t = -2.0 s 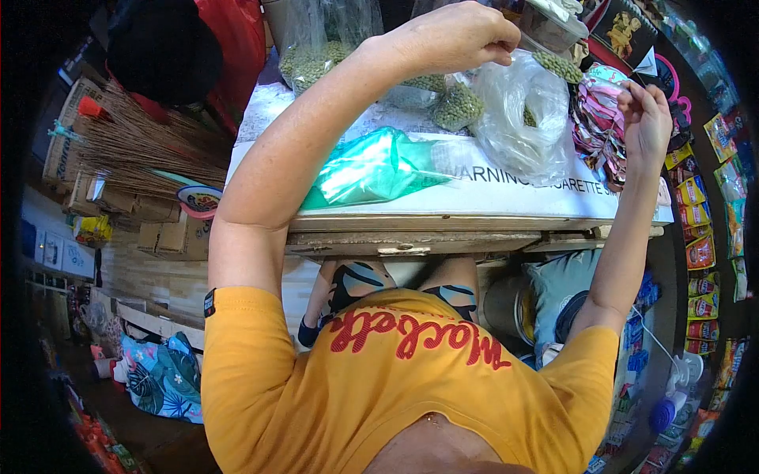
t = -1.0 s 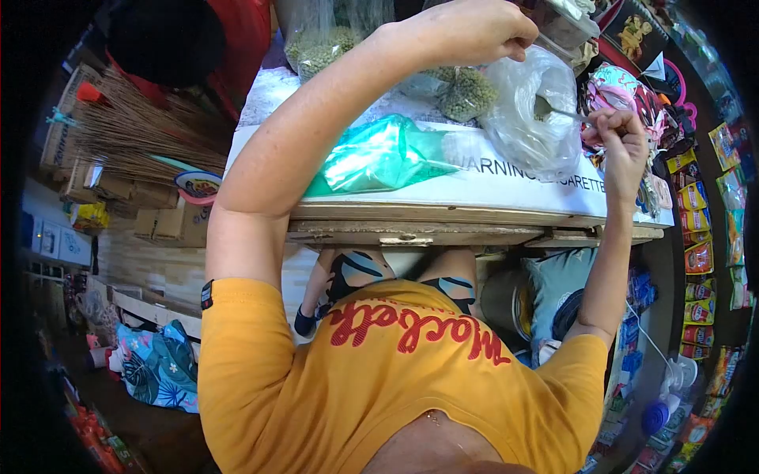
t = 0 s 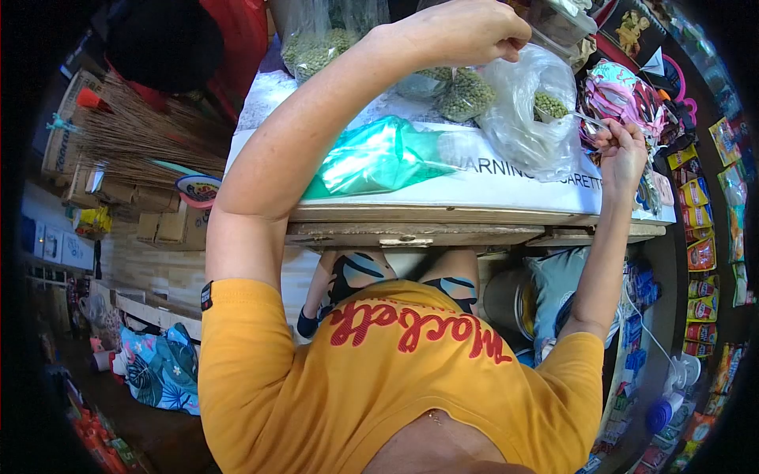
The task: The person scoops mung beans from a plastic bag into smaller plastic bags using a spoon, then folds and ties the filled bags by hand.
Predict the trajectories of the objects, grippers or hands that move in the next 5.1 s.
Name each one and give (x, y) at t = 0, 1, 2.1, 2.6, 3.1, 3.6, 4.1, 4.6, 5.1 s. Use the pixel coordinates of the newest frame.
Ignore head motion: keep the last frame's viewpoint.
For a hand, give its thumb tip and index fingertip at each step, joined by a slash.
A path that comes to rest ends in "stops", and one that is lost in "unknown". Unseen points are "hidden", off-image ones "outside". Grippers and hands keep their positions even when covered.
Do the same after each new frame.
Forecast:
metal spoon: (572, 114) (539, 52) hidden hidden hidden hidden hidden hidden hidden
small clear bag of mung beans: (467, 92) (464, 91) (430, 90) (410, 65) (359, 68) (372, 64) (359, 64) stops
small clear bag of mung beans: (311, 50) (311, 50) (311, 50) (311, 50) (309, 62) (307, 56) (307, 63) stops
small clear bag of mung beans: (423, 81) (423, 81) (423, 81) (423, 81) (423, 81) (423, 81) (423, 81) (423, 81) (407, 64)
left hand: (516, 54)/(511, 41) (518, 53)/(515, 46) outside outside (317, 5)/outside outside outside (313, 32)/(296, 1) (409, 187)/(414, 109)
right hand: (615, 123)/(622, 128) (592, 39)/(594, 38) (502, 47)/(512, 25) outside (356, 1)/outside outside outside (449, 7)/(474, 14) (425, 12)/(428, 16)

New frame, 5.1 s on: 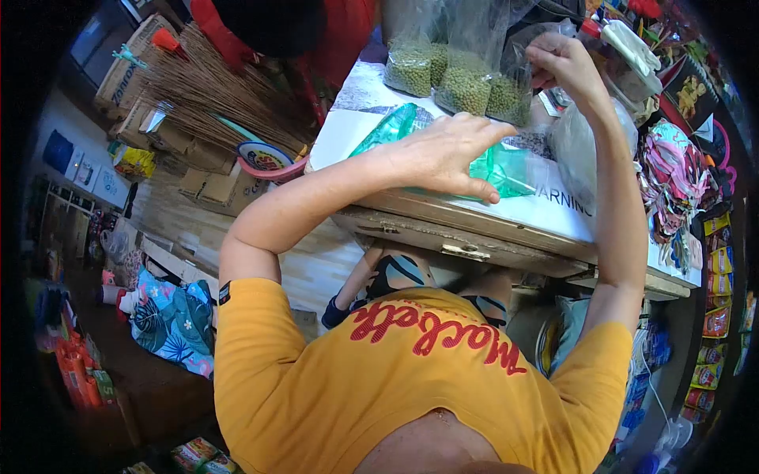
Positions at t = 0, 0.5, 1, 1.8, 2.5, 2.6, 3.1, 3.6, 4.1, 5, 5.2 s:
small clear plastic bag: hidden (539, 174) (536, 176) (544, 177) (548, 175) (552, 177) (576, 177) (617, 185) (605, 193) (577, 174) (558, 178)
left hand: (496, 198)/(510, 131) (493, 207)/(510, 131) (531, 195)/(543, 147) (541, 164)/(534, 154) (531, 170)/(525, 159) (530, 169)/(526, 159) (524, 166)/(522, 156) (519, 165)/(528, 144) (594, 213)/(609, 148) (577, 154)/(572, 152) (583, 158)/(571, 160)
right hand: (529, 48)/(529, 52) (569, 176)/(571, 166) (553, 181)/(558, 181) (564, 171)/(560, 171) (575, 168)/(571, 162) (579, 169)/(576, 163) (628, 168)/(623, 170) (691, 206)/(684, 205) (658, 182)/(656, 184) (616, 154)/(632, 144) (572, 165)/(580, 158)

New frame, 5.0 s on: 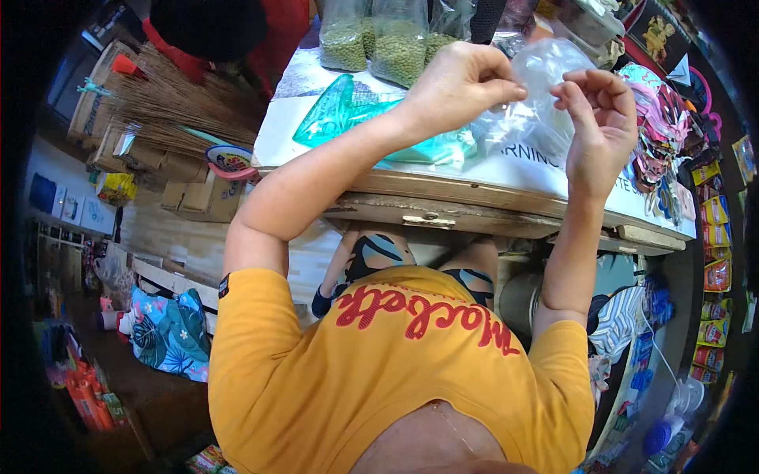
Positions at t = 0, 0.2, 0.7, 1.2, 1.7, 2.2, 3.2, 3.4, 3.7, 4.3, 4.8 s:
small clear plastic bag: (522, 116) (500, 124) (451, 92) (403, 172) (435, 164) (448, 167) (472, 110) (461, 102) (373, 93) (386, 81) (458, 75)
left hand: (520, 96)/(515, 96) (525, 98)/(513, 103) (382, 3)/(379, 19) (443, 146)/(456, 120) (461, 128)/(468, 116) (481, 123)/(487, 112) (407, 109)/(425, 85) (366, 100)/(374, 73) (271, 70)/(266, 52) (409, 98)/(403, 72) (468, 112)/(474, 103)
right hand: (563, 88)/(581, 74) (514, 108)/(523, 98) (595, 94)/(592, 93) (488, 137)/(480, 120) (470, 144)/(470, 115) (471, 146)/(469, 129) (566, 89)/(562, 97) (582, 87)/(574, 92) (491, 102)/(491, 91) (419, 133)/(429, 109) (506, 103)/(516, 109)

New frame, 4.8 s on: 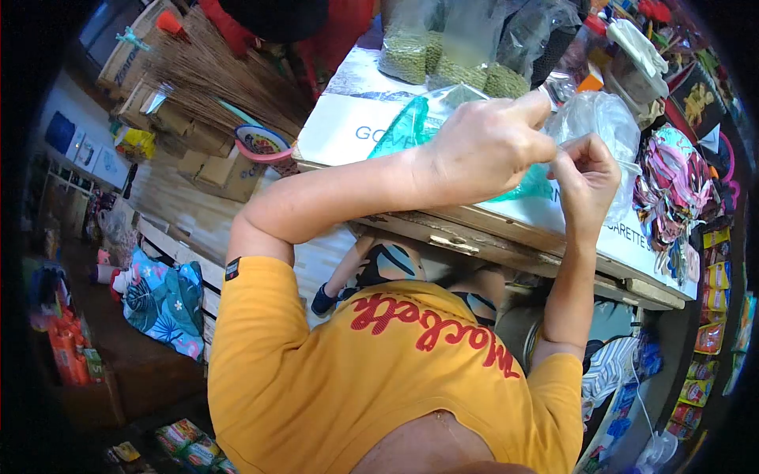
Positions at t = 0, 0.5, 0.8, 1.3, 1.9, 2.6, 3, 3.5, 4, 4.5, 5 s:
metal spoon: (624, 165) (624, 165) (621, 160) (613, 156) (613, 148) (612, 153) (620, 154) (637, 150) (646, 138) (630, 127) (629, 117)
small clear plastic bag: (522, 116) (579, 165) (577, 167) (569, 165) (570, 164) (586, 152) (584, 137) (575, 134) (569, 128) (568, 129) (563, 125)
left hand: (527, 156)/(534, 150) (573, 160)/(576, 156) (590, 138)/(595, 141) (564, 151)/(567, 146) (567, 143)/(574, 139) (603, 128)/(599, 118) (618, 130)/(606, 111) (601, 136)/(598, 127) (603, 122)/(603, 107) (610, 135)/(613, 120) (624, 118)/(620, 100)
right hand: (557, 151)/(565, 160) (646, 167)/(649, 174) (629, 176)/(647, 161) (627, 167)/(636, 160) (639, 148)/(645, 133) (635, 160)/(639, 157) (653, 175)/(657, 175) (671, 173)/(676, 175) (683, 162)/(687, 161) (669, 135)/(672, 131) (682, 140)/(684, 132)

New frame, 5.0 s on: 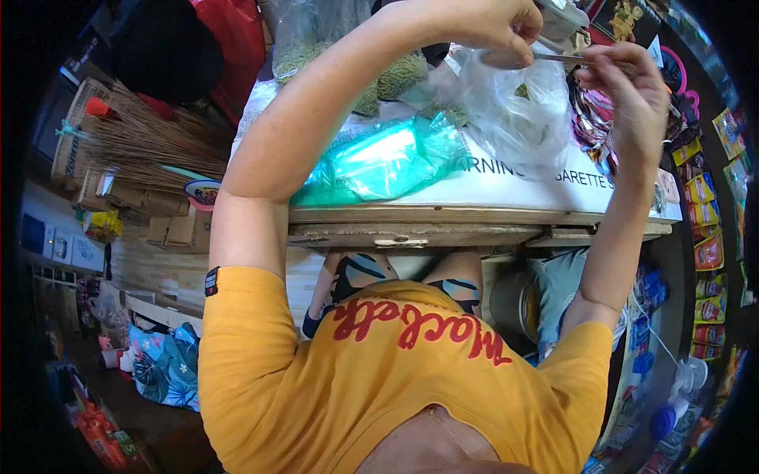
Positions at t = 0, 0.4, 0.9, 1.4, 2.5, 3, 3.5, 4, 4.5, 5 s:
metal spoon: (536, 57) (566, 75) (571, 82) (553, 94) (536, 111) (553, 102) (581, 77) (548, 52) (560, 94) (547, 110)
small clear plastic bag: (460, 92) (457, 92) (458, 93) (458, 93) (456, 93) (452, 94) (454, 91) (454, 93) (438, 91) (435, 91)
left hand: (526, 60)/(517, 43) (506, 62)/(504, 46) (499, 62)/(503, 49) (502, 61)/(504, 48) (508, 62)/(503, 50) (505, 65)/(497, 49) (515, 47)/(510, 33) (523, 59)/(518, 48) (515, 51)/(513, 40) (514, 54)/(511, 42)
right hand: (606, 61)/(605, 51) (618, 99)/(617, 97) (624, 121)/(626, 121) (603, 116)/(601, 111) (568, 109)/(575, 109) (597, 106)/(603, 108) (629, 85)/(634, 84) (598, 43)/(599, 40) (615, 90)/(618, 88) (580, 111)/(585, 114)

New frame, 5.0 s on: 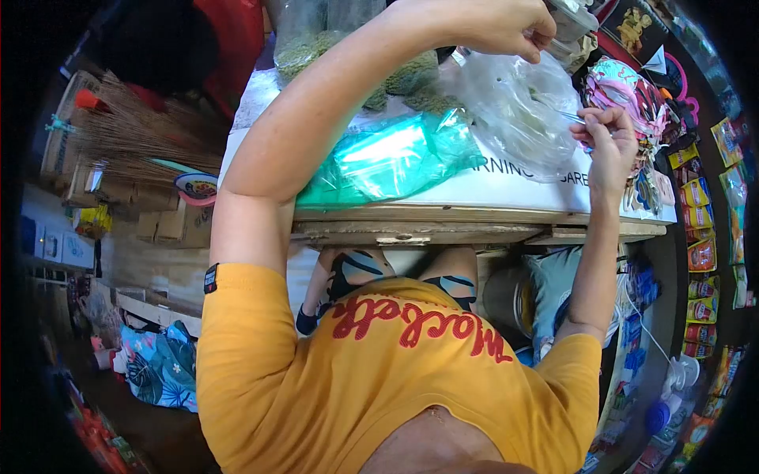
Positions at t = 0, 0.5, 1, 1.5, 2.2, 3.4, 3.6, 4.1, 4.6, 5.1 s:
metal spoon: (557, 113) (559, 109) (582, 100) (556, 64) (574, 116) (578, 105) (593, 96) (543, 61) (568, 103) (564, 132)
right hand: (590, 116)/(595, 119) (597, 116)/(604, 120) (626, 112)/(633, 116) (610, 65)/(615, 64) (613, 123)/(619, 129) (618, 114)/(626, 119) (637, 108)/(644, 110) (599, 58)/(605, 57) (613, 116)/(620, 120) (586, 134)/(597, 140)

